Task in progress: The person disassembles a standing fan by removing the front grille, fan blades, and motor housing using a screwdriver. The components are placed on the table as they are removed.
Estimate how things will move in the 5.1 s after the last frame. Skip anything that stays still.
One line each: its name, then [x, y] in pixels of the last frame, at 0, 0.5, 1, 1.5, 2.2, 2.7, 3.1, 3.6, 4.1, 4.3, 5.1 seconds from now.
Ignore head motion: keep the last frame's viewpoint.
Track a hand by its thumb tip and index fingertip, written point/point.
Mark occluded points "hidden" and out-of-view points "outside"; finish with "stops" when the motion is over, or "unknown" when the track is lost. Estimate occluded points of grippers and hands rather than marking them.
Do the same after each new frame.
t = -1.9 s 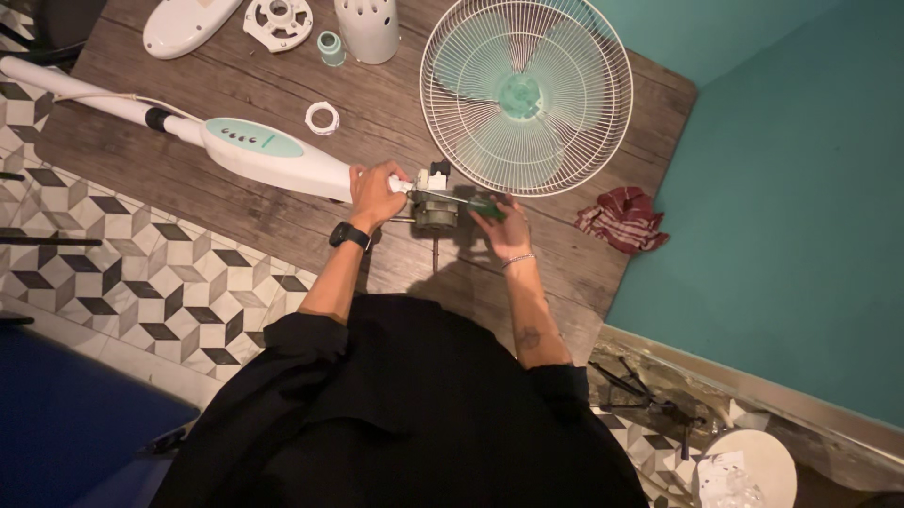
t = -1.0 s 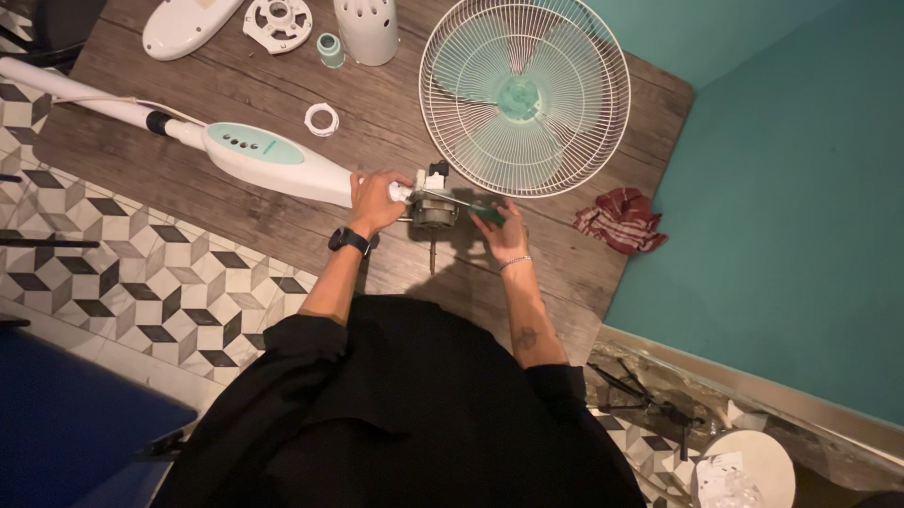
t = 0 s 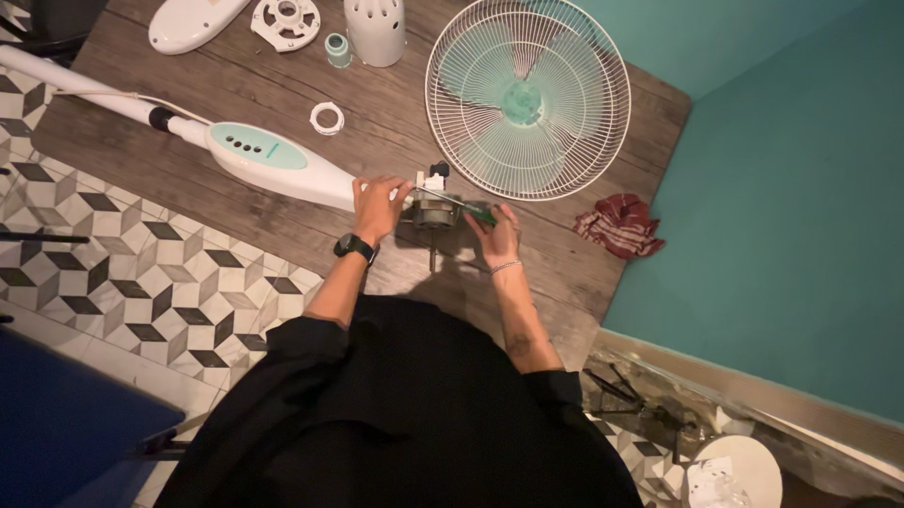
green-handled screwdriver: [473, 209] [480, 207] [451, 187] [409, 181] [413, 183] [420, 206] [427, 212] [391, 226] [404, 229] [399, 234] [395, 248]
metal fan motor: [434, 207] [434, 207] [422, 202] [403, 191] [408, 181] [416, 195] [421, 189] [427, 199] [426, 204] [422, 204] [432, 204]
white fan stand with mint control panel: [264, 152] [263, 154] [252, 162] stops
left hand: [411, 183]/[408, 189] [405, 180]/[399, 187] [398, 180]/[397, 187] [391, 175]/[392, 175] [391, 172]/[395, 172] [403, 190]/[403, 185] [401, 208]/[403, 198] [396, 208]/[402, 193] [391, 207]/[395, 195] [384, 217]/[389, 203] [385, 221]/[409, 194]
right hand: [494, 208]/[497, 205] [504, 209]/[517, 205] [432, 185]/[437, 172] [391, 174]/[395, 168] [389, 179]/[400, 168] [392, 205]/[424, 186] [411, 203]/[432, 191] [388, 222]/[396, 204] [398, 227]/[406, 226] [394, 229]/[399, 227] [390, 237]/[400, 227]

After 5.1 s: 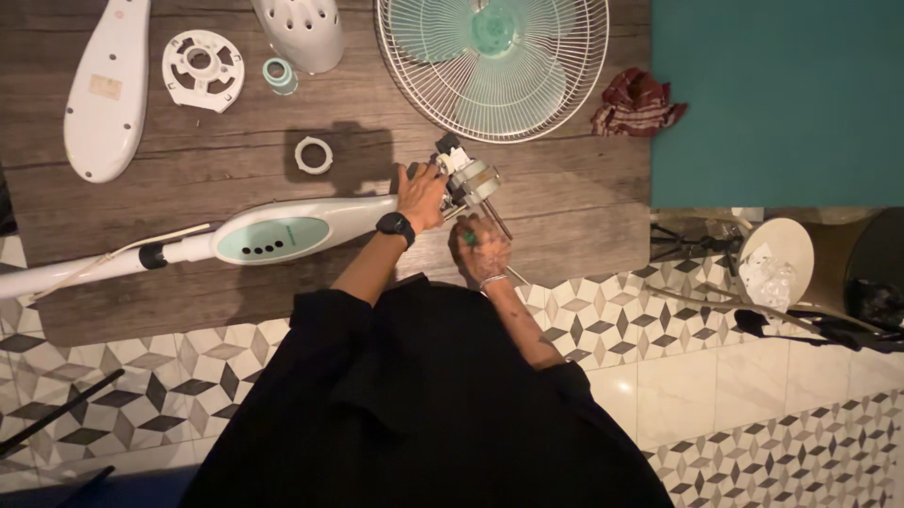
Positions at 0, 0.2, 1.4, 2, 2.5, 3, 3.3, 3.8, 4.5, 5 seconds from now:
green-handled screwdriver: [470, 240] [460, 231] [579, 204] [612, 194] [623, 194] [524, 178] [519, 173] [531, 184] [549, 200] [544, 222]
metal fan motor: [475, 179] [479, 178] [506, 173] [526, 179] [526, 179] [508, 175] [504, 175] [515, 193] [523, 174] [559, 174]
white fan stand with mint control panel: [277, 233] [281, 228] [301, 226] [301, 226] [301, 226] [302, 230] [304, 224] [301, 216] [303, 217] [302, 224]
left hand: [439, 217]/[447, 180] [441, 206]/[452, 175] [510, 185]/[515, 170] [570, 223]/[576, 207] [524, 198]/[525, 180] [452, 211]/[451, 180] [440, 202]/[443, 181] [445, 197]/[438, 164] [472, 190]/[477, 159] [477, 211]/[485, 174]
right hand: [460, 232]/[464, 219] [450, 228]/[456, 210] [571, 196]/[580, 185] [599, 188]/[609, 178] [604, 185]/[620, 172] [492, 197]/[518, 162] [485, 197]/[513, 165] [493, 215]/[528, 176] [517, 202]/[538, 169] [589, 178]/[551, 176]

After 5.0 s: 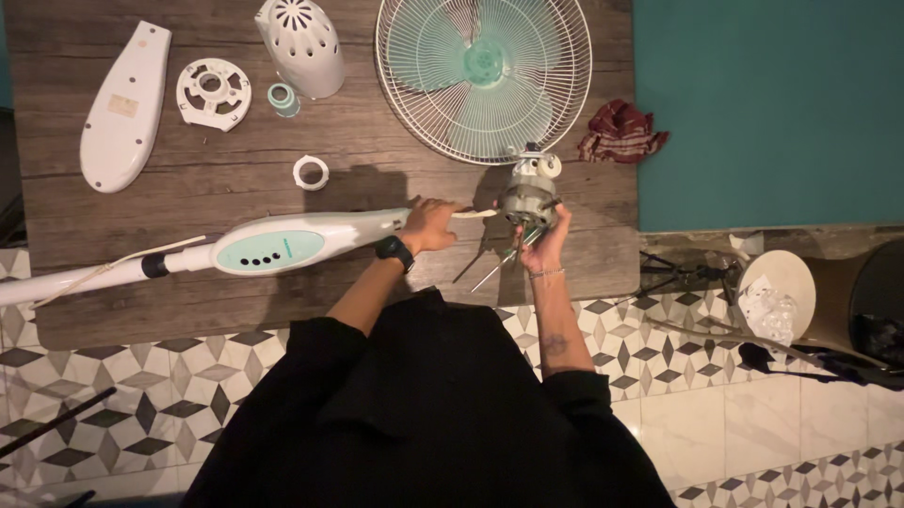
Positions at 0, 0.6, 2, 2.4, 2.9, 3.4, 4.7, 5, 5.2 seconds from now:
green-handled screwdriver: [520, 246] [510, 264] [532, 224] [520, 224] [514, 229] [513, 233] [523, 226] stops
metal fan motor: [530, 198] [519, 209] [496, 201] [488, 209] [488, 215] [491, 218] stops
left hand: [454, 235]/[462, 200] [514, 184]/[518, 197] [489, 167]/[502, 205] [481, 178]/[499, 212] [470, 202]/[481, 232] [470, 227]/[475, 234] [461, 236]/[465, 230] stops
right hand: [561, 202]/[526, 201] [550, 199]/[510, 210] [491, 242]/[523, 177] [488, 242]/[506, 188] [483, 246]/[507, 204] [484, 253]/[508, 213] [496, 231]/[509, 205] stops

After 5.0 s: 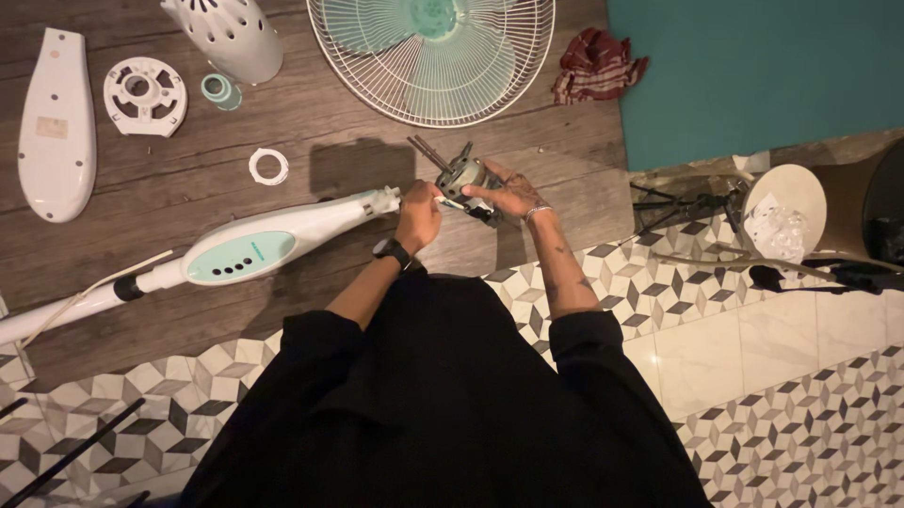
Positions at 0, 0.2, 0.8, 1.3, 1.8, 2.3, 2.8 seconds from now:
green-handled screwdriver: [494, 182] [496, 182] [493, 188] [557, 194] [531, 205] [554, 191] [561, 172]
metal fan motor: [465, 181] [465, 179] [465, 185] [469, 188] [474, 188] [500, 184] [504, 177]
left hand: [432, 205]/[438, 196] [434, 202]/[436, 196] [447, 202]/[432, 183] [450, 194]/[439, 168] [480, 186]/[453, 191] [494, 204]/[470, 157] [502, 203]/[486, 157]
right hand: [464, 193]/[482, 160] [464, 192]/[484, 160] [460, 212]/[474, 162] [530, 188]/[545, 173] [509, 196]/[509, 206] [531, 188]/[541, 183] [543, 172]/[547, 161]

